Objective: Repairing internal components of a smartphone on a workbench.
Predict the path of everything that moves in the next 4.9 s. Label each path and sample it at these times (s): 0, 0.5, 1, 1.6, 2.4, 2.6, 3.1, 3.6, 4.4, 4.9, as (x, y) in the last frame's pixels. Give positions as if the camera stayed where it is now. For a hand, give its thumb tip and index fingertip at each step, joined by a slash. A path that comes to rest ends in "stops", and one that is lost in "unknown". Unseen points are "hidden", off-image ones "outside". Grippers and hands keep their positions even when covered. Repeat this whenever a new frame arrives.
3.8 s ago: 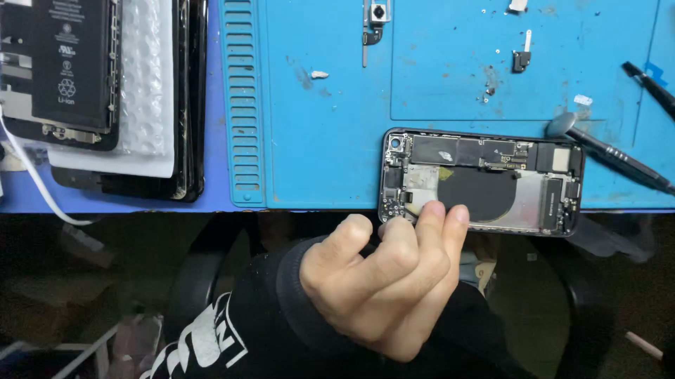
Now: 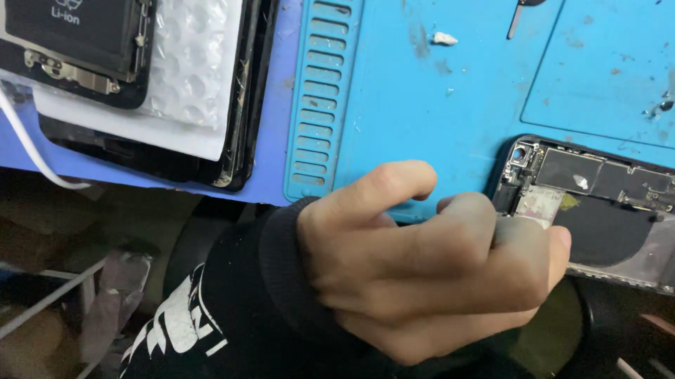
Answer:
opened smartphone chassis: (601, 214) (620, 236) (609, 246) (609, 228) (610, 228) (610, 228) (638, 227) (662, 228) (672, 226) (655, 224)
left hand: (449, 245)/(498, 251) (480, 301)/(498, 287) (458, 281)/(451, 280) (456, 263)/(483, 219) (487, 276)/(496, 225) (484, 274)/(488, 228) (502, 283)/(517, 224) (504, 282)/(522, 217) (520, 282)/(525, 213) (508, 280)/(512, 217)

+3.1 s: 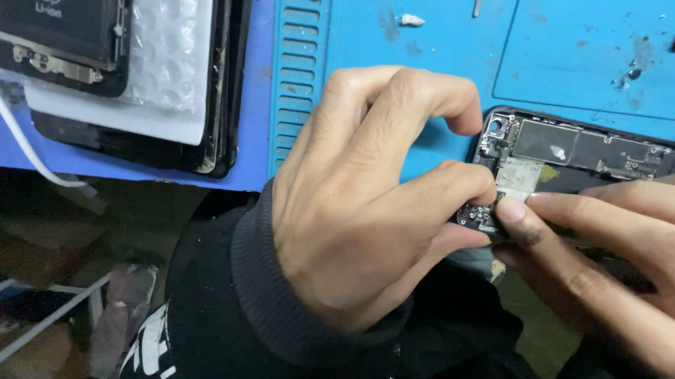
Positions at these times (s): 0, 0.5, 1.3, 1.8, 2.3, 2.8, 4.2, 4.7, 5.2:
opened smartphone chassis: (578, 186) (597, 185) (601, 180) (586, 180) (585, 172) (581, 178) (587, 182) (593, 174) (590, 163)
left hand: (471, 253)/(475, 193) (472, 252)/(479, 186) (486, 250)/(481, 182) (476, 250)/(471, 187) (478, 241)/(473, 182) (472, 248)/(466, 185) (476, 255)/(471, 191) (484, 245)/(484, 184) (484, 239)/(487, 176)
right hand: (515, 261)/(499, 206) (557, 171)/(597, 122) (561, 174)/(583, 139) (556, 178)/(568, 151) (559, 178)/(575, 145) (553, 170)/(569, 137) (531, 204)/(497, 165) (566, 195)/(489, 172) (544, 207)/(482, 172)

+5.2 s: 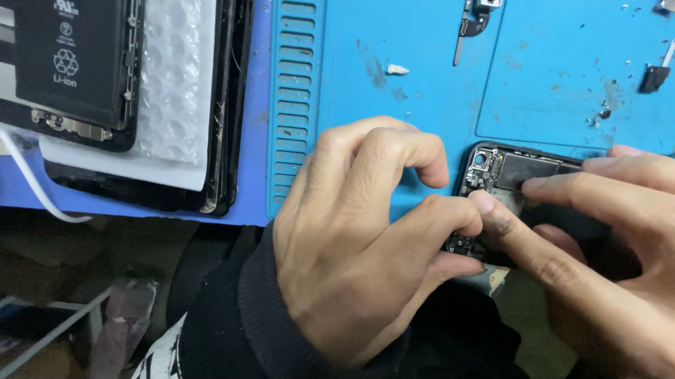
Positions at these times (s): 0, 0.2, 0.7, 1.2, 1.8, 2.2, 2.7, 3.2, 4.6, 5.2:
opened smartphone chassis: (556, 212) (559, 208) (572, 214) (587, 231) (582, 226) (578, 221) (584, 224) (591, 230) (591, 247) (589, 245)
left hand: (468, 270)/(466, 216) (469, 266)/(466, 221) (524, 302)/(517, 161) (489, 290)/(499, 199) (472, 283)/(490, 201) (468, 289)/(488, 205) (471, 291)/(490, 202) (481, 293)/(498, 206) (476, 298)/(493, 213) (476, 299)/(494, 213)
right hand: (529, 233)/(468, 202) (529, 234)/(477, 202) (552, 203)/(591, 163) (546, 220)/(562, 185) (542, 217)/(555, 190) (542, 205)/(550, 162) (554, 202)/(589, 158) (555, 201)/(583, 165) (522, 201)/(545, 163) (522, 199)/(546, 167)

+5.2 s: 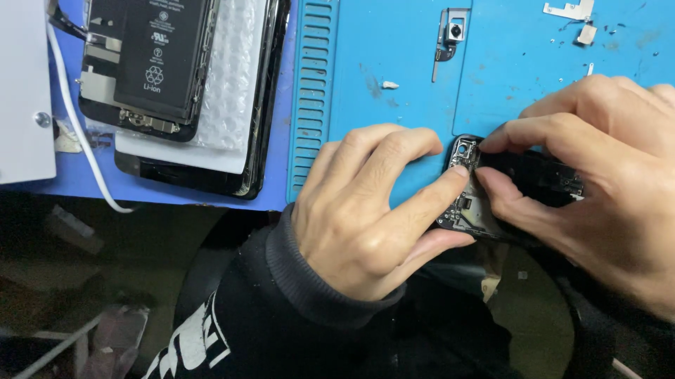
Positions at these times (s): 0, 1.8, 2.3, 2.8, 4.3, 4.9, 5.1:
opened smartphone chassis: (532, 197) (565, 202) (544, 189) (510, 220) (526, 210) (533, 212) (533, 210)
left hand: (454, 247)/(459, 169) (483, 241)/(485, 175) (500, 240)/(506, 163) (512, 249)/(494, 134) (515, 247)/(488, 142) (517, 253)/(493, 142) (512, 253)/(489, 144)
right hand: (487, 177)/(499, 146) (650, 237)/(646, 234) unknown

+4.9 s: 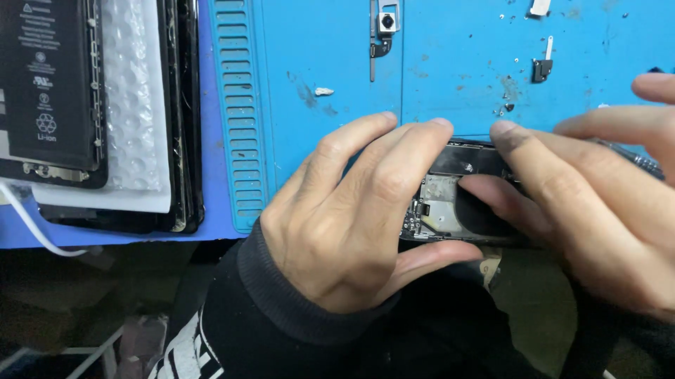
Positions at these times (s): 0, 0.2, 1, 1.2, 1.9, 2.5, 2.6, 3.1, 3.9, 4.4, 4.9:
opened smartphone chassis: (500, 194) (498, 193) (494, 201) (494, 200) (487, 197) (489, 195) (490, 194) (493, 188) (489, 186) (493, 187) (485, 185)
left hand: (482, 243)/(433, 124) (478, 243)/(429, 127) (461, 252)/(418, 144) (459, 250)/(415, 146) (449, 262)/(411, 143) (447, 259)/(412, 139) (444, 257)/(413, 140) (442, 252)/(396, 121) (433, 248)/(400, 126) (432, 247)/(401, 127) (438, 251)/(383, 137)
right hand: (495, 178)/(500, 139) (487, 179)/(488, 147) (477, 189)/(485, 166) (478, 190)/(486, 172) (477, 166)/(486, 157) (482, 167)/(485, 158) (482, 165)/(487, 156) (485, 176)/(492, 162) (484, 162)/(483, 151) (483, 174)/(484, 155) (439, 184)/(428, 155)

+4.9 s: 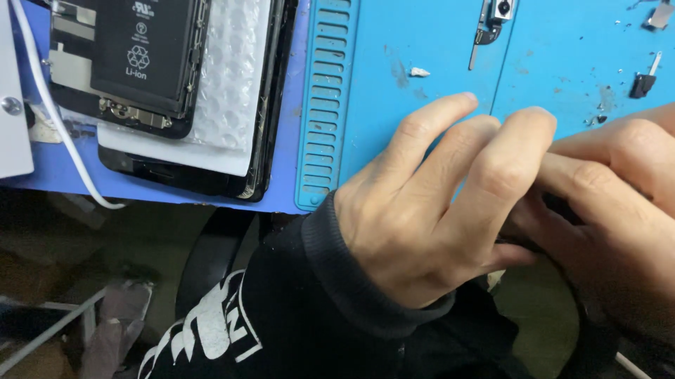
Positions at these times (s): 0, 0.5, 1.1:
left hand: (528, 258)/(501, 133) (527, 257)/(499, 118) (499, 248)/(503, 118)
right hand: (504, 191)/(510, 161) (503, 184)/(513, 152) (523, 214)/(516, 171)

